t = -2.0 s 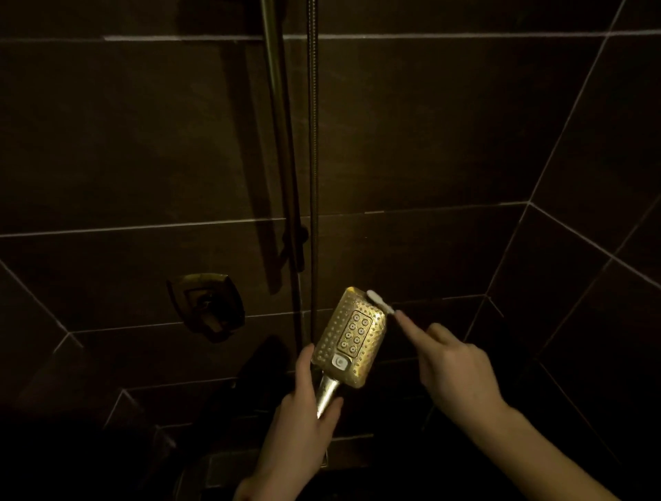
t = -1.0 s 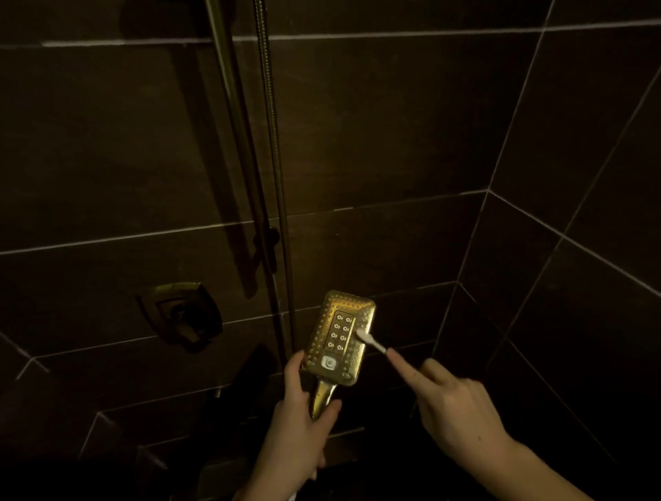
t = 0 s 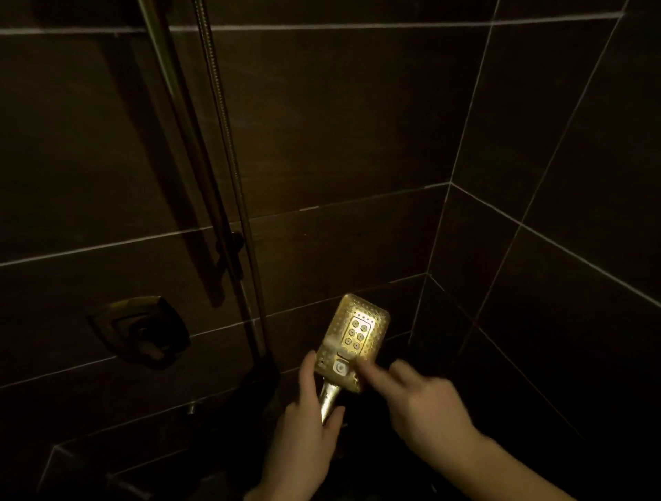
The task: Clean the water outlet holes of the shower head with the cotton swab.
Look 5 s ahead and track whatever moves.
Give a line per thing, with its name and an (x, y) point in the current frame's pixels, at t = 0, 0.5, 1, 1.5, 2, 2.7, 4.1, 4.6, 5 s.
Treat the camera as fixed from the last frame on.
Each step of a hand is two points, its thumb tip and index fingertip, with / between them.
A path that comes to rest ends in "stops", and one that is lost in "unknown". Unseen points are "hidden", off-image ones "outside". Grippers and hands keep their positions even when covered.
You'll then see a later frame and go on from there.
gold rectangular shower head: (352, 342) (347, 337) (345, 346) (327, 333) (339, 317) (350, 326) (356, 318) (407, 295) (494, 309)
white cotton swab: (343, 352) (369, 356) (346, 366) (334, 356) (365, 286) (366, 300) (368, 367) (456, 399) (630, 435)
left hand: (344, 407)/(313, 343) (347, 399)/(311, 337) (340, 408)/(310, 343) (329, 395)/(291, 340) (342, 380)/(306, 320) (343, 392)/(317, 329) (360, 382)/(331, 326) (389, 369)/(365, 309) (478, 385)/(454, 313)
right hand: (390, 410)/(362, 354) (410, 413)/(388, 357) (393, 437)/(365, 370) (367, 394)/(344, 343) (392, 314)/(378, 273) (402, 347)/(377, 299) (413, 424)/(386, 363) (486, 419)/(470, 407) outside/(640, 445)

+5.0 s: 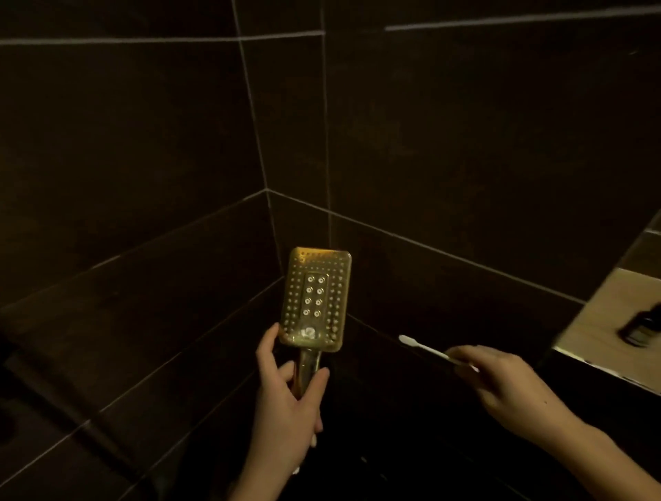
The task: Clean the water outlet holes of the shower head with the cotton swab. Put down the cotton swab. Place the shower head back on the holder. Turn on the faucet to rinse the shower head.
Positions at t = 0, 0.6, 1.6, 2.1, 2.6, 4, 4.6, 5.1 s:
gold rectangular shower head: (315, 300) (442, 285) (95, 153) hidden hidden hidden outside outside
white cotton swab: (432, 351) (619, 356) hidden hidden hidden hidden hidden hidden
left hand: (325, 374)/(283, 319) (440, 355)/(406, 293) (151, 261)/(17, 187) unknown
right hand: (462, 376)/(438, 355) outside/(651, 363) (187, 189)/(173, 166) outside outside outside outside outside

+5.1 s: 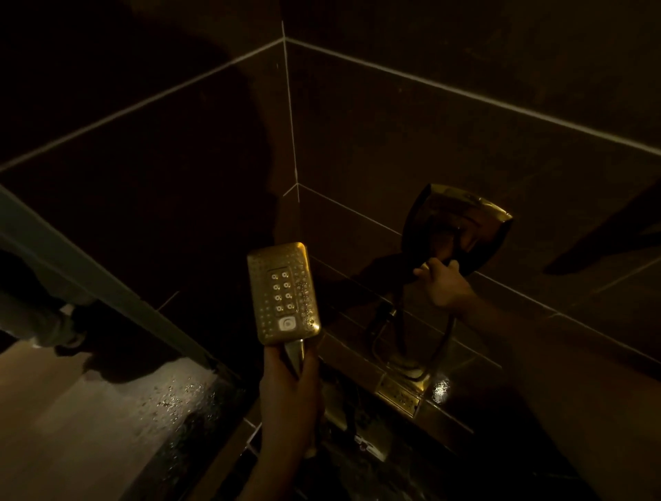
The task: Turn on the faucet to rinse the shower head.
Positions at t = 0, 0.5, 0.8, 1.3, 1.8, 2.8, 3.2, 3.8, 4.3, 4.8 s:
gold rectangular shower head: (284, 293) (281, 299) (290, 299) (299, 298) (311, 304) (407, 325) (414, 328) (436, 340) (446, 347) (452, 348)
flexible metal shower hose: (434, 359) (415, 362) (431, 373) (427, 354) (426, 362) (459, 414) (459, 430) (500, 443) (499, 452) (496, 466)
brass faucet lever: (442, 246) (441, 245) (442, 245) (442, 245) (443, 246) (448, 258) stops
left hand: (312, 346)/(299, 326) (309, 349)/(297, 335) (316, 350)/(310, 342) (326, 346)/(315, 335) (330, 354)/(322, 344) (400, 383)/(374, 318) (407, 386)/(383, 322) (426, 403)/(404, 337) (436, 415)/(409, 345) (444, 412)/(416, 346)
right hand: (419, 272)/(424, 271) (417, 269)/(425, 272) (419, 270)/(427, 272) (419, 272)/(424, 271) (421, 273)/(427, 271) (422, 323)/(428, 341) (411, 352)/(418, 366) (474, 340)/(481, 355) (448, 376)/(462, 393) (468, 373)/(474, 387)

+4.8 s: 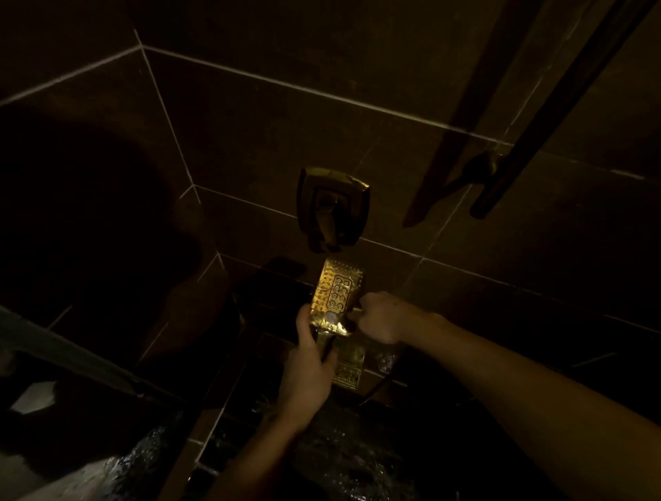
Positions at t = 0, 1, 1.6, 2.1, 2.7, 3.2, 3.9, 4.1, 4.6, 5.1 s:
gold rectangular shower head: (336, 296) (253, 268) (256, 271) (271, 245) (295, 226) (328, 220) (358, 206) (382, 186) (400, 157) (367, 196)
flexible metal shower hose: (384, 380) (346, 303) (359, 336) (387, 350) (433, 461) (475, 482) (509, 481) (503, 491) outside (525, 487)
left hand: (337, 348)/(307, 301) (274, 307)/(233, 286) (279, 311)/(252, 295) (310, 283)/(304, 291) (375, 244)/(376, 255) (413, 240)/(401, 244) (445, 248)/(435, 242) (471, 239)/(468, 237) (489, 233)/(488, 250) (461, 228)/(453, 227)
right hand: (349, 312)/(357, 323) (326, 248)/(333, 252) (347, 284)/(349, 280) (375, 281)/(372, 289) (405, 359)/(407, 349) (448, 354)/(447, 337) (467, 336)/(470, 322) (482, 326)/(480, 324) (489, 328)/(486, 347) (492, 335)/(502, 323)

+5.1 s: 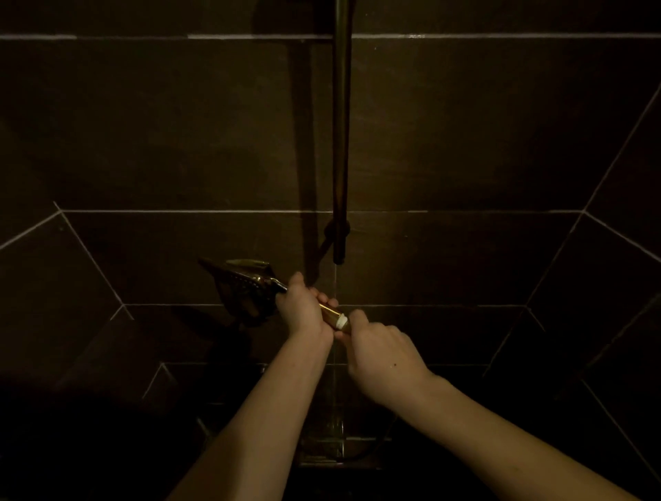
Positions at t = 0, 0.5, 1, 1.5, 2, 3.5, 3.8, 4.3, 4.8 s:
gold rectangular shower head: (238, 273) (230, 263) (229, 258) (236, 248) (279, 242) (254, 229) (297, 229) (298, 215) (279, 222)
left hand: (306, 275)/(306, 275) (301, 275)/(302, 273) (303, 272)/(300, 269) (311, 267)/(307, 264) (310, 251)/(322, 265) (320, 254)/(320, 261) (313, 268)/(326, 265) (312, 260)/(322, 256) (320, 260)/(324, 252)
right hand: (339, 338)/(343, 328) (332, 332)/(341, 327) (334, 329)/(343, 319) (336, 328)/(344, 322) (339, 327)/(339, 328) (333, 330)/(330, 347) (342, 331)/(336, 349) (339, 329)/(332, 347) (342, 326)/(333, 341)

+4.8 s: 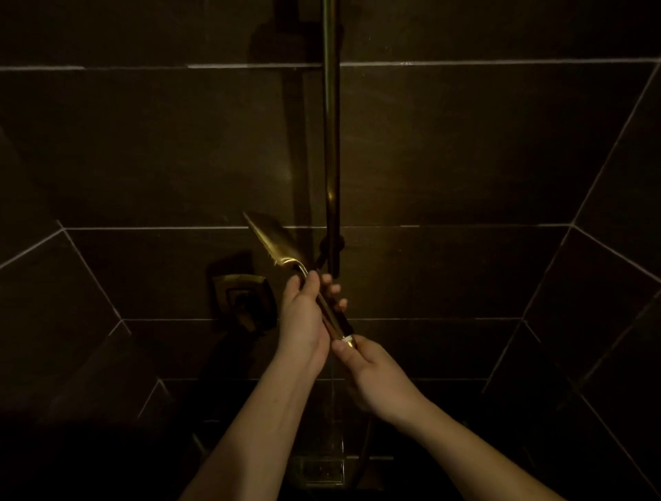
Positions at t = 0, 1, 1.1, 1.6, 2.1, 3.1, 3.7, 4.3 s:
gold rectangular shower head: (273, 239) (268, 232) (271, 233) (294, 215) (268, 234) (291, 227) (223, 251) (108, 328)
flexible metal shower hose: (366, 449) (363, 453) (362, 453) (354, 457) (358, 456) (356, 479) (289, 479) (173, 470)
left hand: (313, 274)/(317, 267) (329, 258)/(322, 264) (325, 262)/(320, 263) (329, 282)/(311, 269) (313, 266)/(319, 272) (333, 282)/(321, 298) (262, 296)/(259, 313) (155, 368)/(152, 368)
right hand: (333, 339)/(325, 354) (335, 340)/(337, 359) (335, 340)/(336, 358) (323, 347)/(326, 365) (328, 344)/(328, 360) (315, 366)/(316, 377) (244, 389)/(252, 402) (196, 421)/(193, 404)

